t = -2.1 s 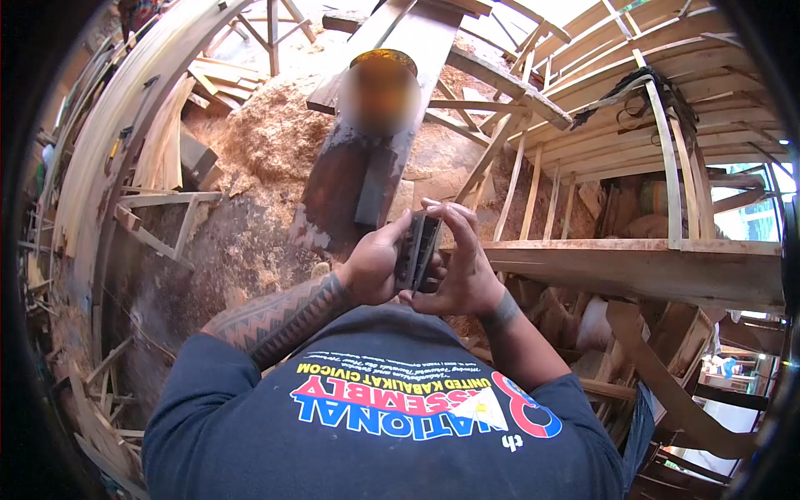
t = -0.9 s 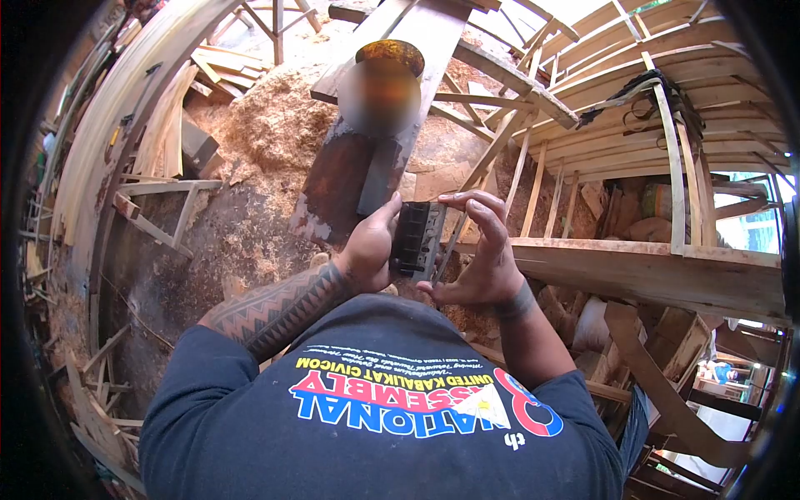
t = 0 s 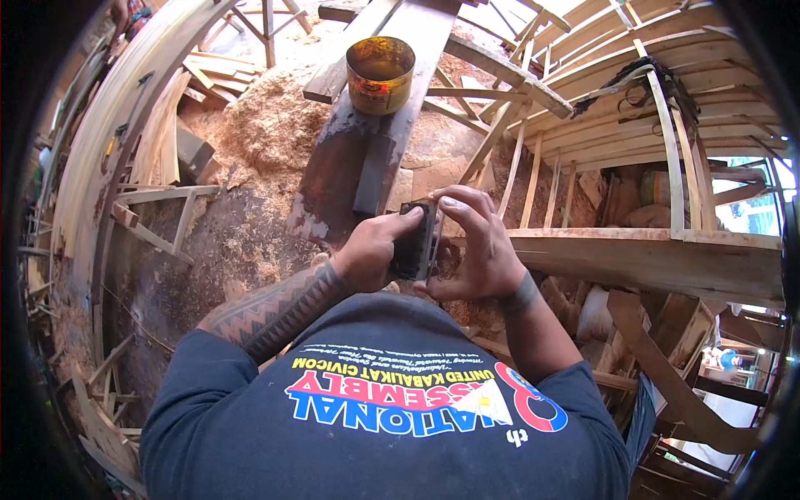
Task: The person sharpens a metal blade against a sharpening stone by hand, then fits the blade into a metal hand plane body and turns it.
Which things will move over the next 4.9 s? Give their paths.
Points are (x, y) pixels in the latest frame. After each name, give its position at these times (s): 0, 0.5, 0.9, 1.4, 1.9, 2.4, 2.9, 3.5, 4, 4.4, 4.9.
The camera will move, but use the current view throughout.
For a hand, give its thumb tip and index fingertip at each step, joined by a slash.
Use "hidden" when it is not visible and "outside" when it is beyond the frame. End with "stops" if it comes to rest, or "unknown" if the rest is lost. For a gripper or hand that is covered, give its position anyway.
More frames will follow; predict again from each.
dark metal plane body (blade holder): (414, 241) (413, 242) (407, 243) (414, 245) (409, 245) (414, 242) (410, 244) (411, 232) (403, 246) (409, 252) (401, 257)
thin steel planer blade: (431, 241) (440, 241) (417, 240) (427, 244) (424, 245) (430, 242) (425, 247) (425, 232) (410, 247) (418, 253) (408, 259)
left hand: (414, 207)/(438, 222) (391, 192)/(434, 212) (393, 200)/(429, 207) (402, 204)/(435, 210) (398, 195)/(438, 202) (406, 202)/(438, 207) (420, 215)/(439, 205) (391, 194)/(430, 203) (384, 190)/(427, 232) (394, 207)/(426, 245) (384, 204)/(435, 242)
right hand: (423, 283)/(437, 199) (418, 301)/(456, 170) (400, 301)/(422, 185) (403, 296)/(424, 188) (399, 293)/(413, 186) (404, 289)/(413, 178) (401, 285)/(400, 180) (413, 306)/(434, 162) (428, 256)/(430, 206) (430, 236)/(431, 217) (426, 236)/(426, 224)

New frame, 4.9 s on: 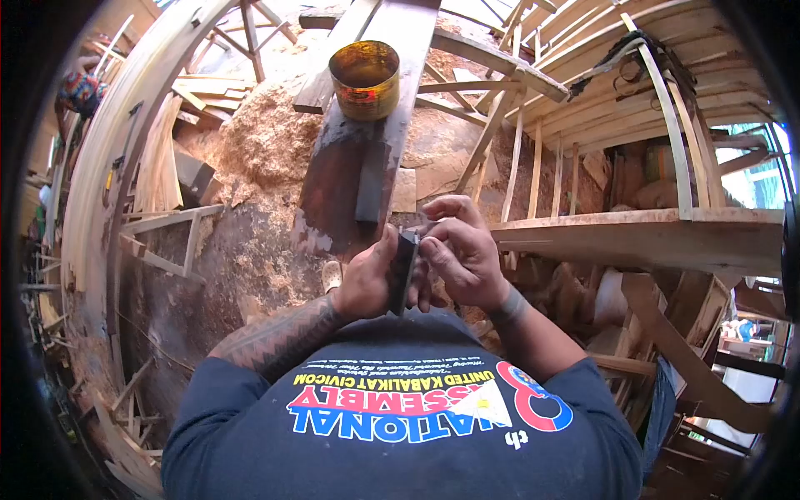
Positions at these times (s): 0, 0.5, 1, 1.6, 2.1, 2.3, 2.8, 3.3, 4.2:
dark metal plane body (blade holder): (401, 270) (396, 275) (403, 273) (415, 274) (433, 274) (429, 269) (417, 277) (419, 276) (418, 250)
thin steel planer blade: (409, 271) (402, 277) (410, 274) (424, 276) (447, 272) (442, 265) (426, 281) (428, 280) (431, 250)
left hand: (378, 219)/(435, 250) (370, 217)/(431, 257) (388, 222)/(427, 231) (416, 259)/(424, 209) (445, 295)/(447, 229) (442, 283)/(439, 222) (418, 241)/(433, 217) (422, 244)/(432, 226) (407, 210)/(431, 228)
right hand: (425, 247)/(424, 235) (424, 246)/(413, 234) (426, 239)/(421, 234) (430, 247)/(421, 248) (433, 267)/(430, 256) (433, 255)/(428, 250) (440, 248)/(426, 244) (428, 233)/(410, 238) (422, 232)/(417, 213)

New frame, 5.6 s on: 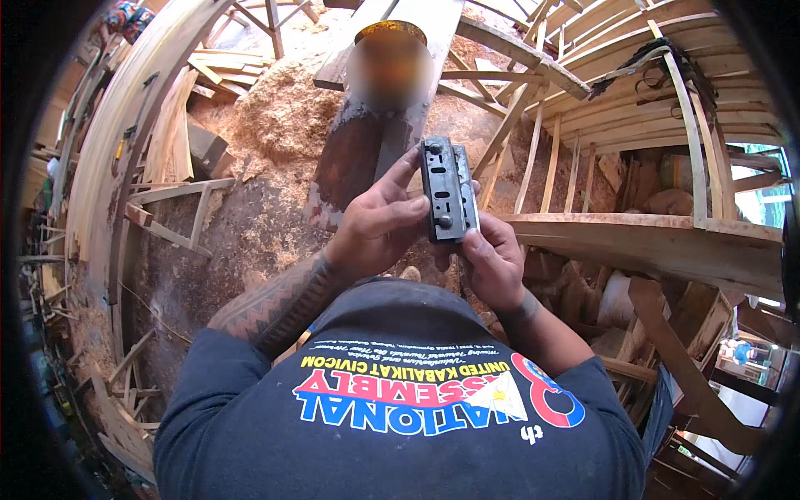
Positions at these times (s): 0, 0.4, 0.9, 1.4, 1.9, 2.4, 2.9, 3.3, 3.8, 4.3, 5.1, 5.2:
dark metal plane body (blade holder): (444, 191) (442, 193) (432, 193) (429, 210) (426, 206) (423, 206) (419, 219) (413, 212) (420, 204) (426, 206) (424, 192) (423, 194)
thin steel planer blade: (466, 191) (464, 190) (453, 191) (441, 209) (433, 202) (430, 200) (427, 219) (422, 211) (429, 204) (436, 206) (434, 190) (433, 192)
left hand: (423, 197)/(442, 149) (429, 226)/(428, 145) (438, 205)/(445, 161) (431, 221)/(441, 221) (419, 209)/(449, 216) (407, 197)/(441, 213) (423, 238)/(443, 220) (415, 232)/(436, 211) (419, 213)/(443, 212) (429, 217)/(447, 215) (438, 224)/(447, 209) (441, 232)/(448, 211)
right hand: (469, 227)/(437, 226) (474, 225)/(437, 225) (446, 237)/(431, 239) (432, 269)/(455, 249) (441, 278)/(440, 228) (437, 283)/(434, 210) (443, 234)/(444, 257) (448, 247)/(452, 253) (447, 249)/(445, 222) (446, 239)/(448, 240) (439, 232)/(439, 243) (438, 233)/(439, 243)

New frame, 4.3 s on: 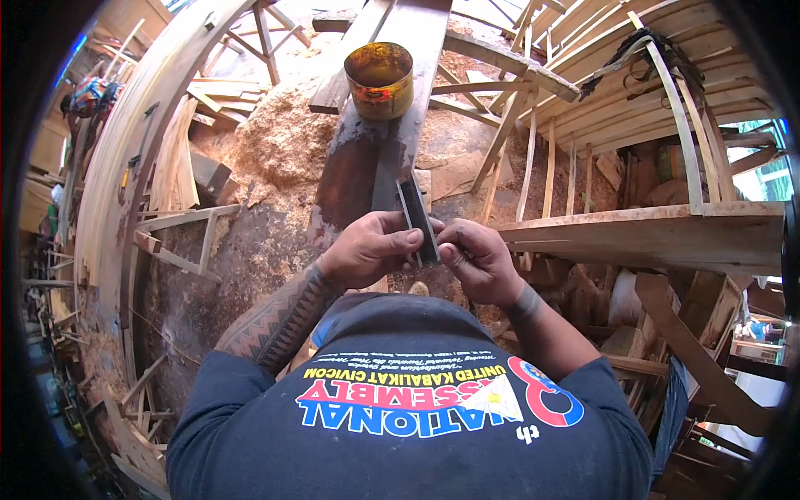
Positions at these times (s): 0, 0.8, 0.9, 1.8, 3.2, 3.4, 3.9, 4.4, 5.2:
dark metal plane body (blade holder): (418, 220) (415, 207) (414, 209) (426, 246) (342, 169) (338, 169) (331, 175) (329, 157) (370, 84)
thin steel planer blade: (426, 219) (423, 204) (423, 206) (438, 250) (352, 169) (347, 169) (338, 173) (334, 158) hidden
left hand: (420, 230)/(439, 227) (429, 236)/(438, 222) (432, 243)/(439, 223) (424, 290)/(425, 245) (327, 178)/(344, 193) (322, 179)/(340, 194) (322, 190)/(339, 200) (313, 169)/(342, 183) (259, 200)/(271, 201)
right hand: (438, 249)/(440, 250) (431, 243)/(433, 254) (430, 245)/(433, 254) (417, 258)/(405, 260) (360, 148)/(335, 152) (354, 150)/(332, 153) (346, 158)/(327, 159) (345, 129)/(327, 137) (375, 89)/(377, 96)

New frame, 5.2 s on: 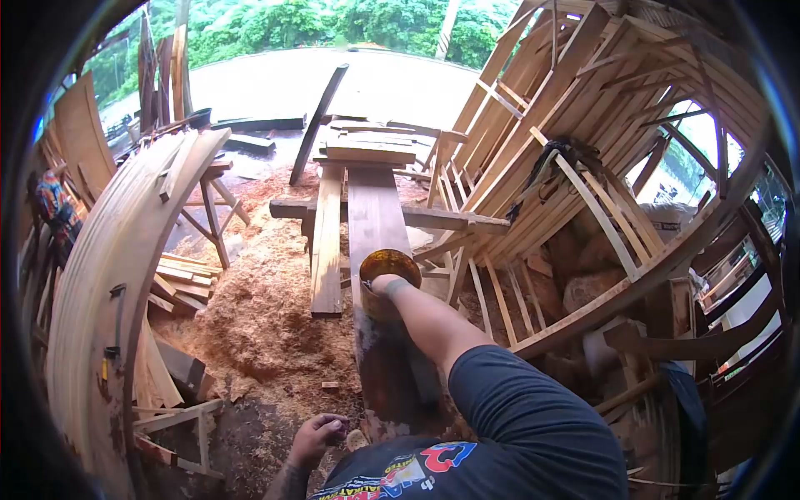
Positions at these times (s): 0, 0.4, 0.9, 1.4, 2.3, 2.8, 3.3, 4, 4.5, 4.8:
dark metal plane body (blade holder): (369, 286) (378, 274) (401, 308) (413, 369) (428, 380) (431, 386) (421, 372) (420, 369) (428, 386) (431, 390)
thin steel planer blade: hidden hidden (408, 306) (419, 367) (431, 374) (432, 379) (423, 366) (421, 363) (429, 380) (432, 383)
left hand: (337, 423)/(345, 420) (350, 412)/(356, 409) (372, 376)/(371, 369) (395, 378)/(401, 358) (416, 388)/(423, 369) (421, 395)/(426, 376) (413, 381)/(416, 364) (413, 382)/(414, 362) (420, 394)/(421, 375) (423, 399)/(424, 380)
right hand: (376, 292)/(376, 296) (387, 276)/(386, 278) (403, 317)/(402, 300) (424, 375)/(423, 366) (441, 397)/(435, 372) (444, 397)/(437, 377) (431, 386)/(428, 365) (428, 384)/(426, 364) (437, 397)/(434, 376) (438, 402)/(436, 380)

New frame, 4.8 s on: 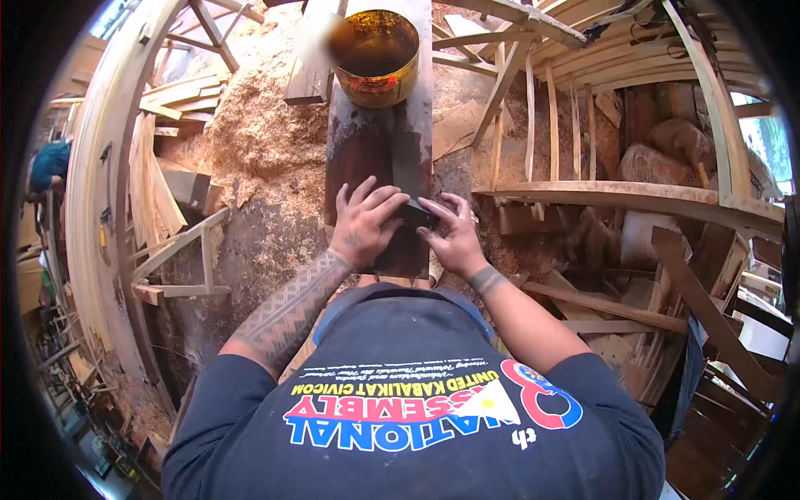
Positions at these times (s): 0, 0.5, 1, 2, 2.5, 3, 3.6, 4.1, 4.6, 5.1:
dark metal plane body (blade holder): (411, 214) (403, 174) (409, 186) (405, 182) (411, 209) (398, 177) (403, 199) (399, 178) (411, 212) (403, 195)
thin steel planer blade: (415, 205) (406, 165) (411, 177) (408, 173) (413, 200) (400, 168) (407, 189) (402, 169) (413, 202) (405, 186)
left hand: (398, 225)/(404, 198) (389, 185)/(395, 160) (394, 201)/(400, 173) (392, 192)/(396, 167) (396, 220)/(400, 193) (383, 187)/(388, 159) (390, 209)/(395, 182) (387, 189)/(392, 162) (395, 215)/(399, 191) (388, 205)/(393, 180)
right hand: (419, 233)/(421, 202) (413, 200)/(416, 170) (414, 210)/(420, 179) (411, 200)/(415, 170) (419, 228)/(423, 196) (402, 193)/(407, 162) (415, 219)/(415, 187) (410, 201)/(412, 168) (419, 231)/(419, 201) (414, 217)/(416, 186)

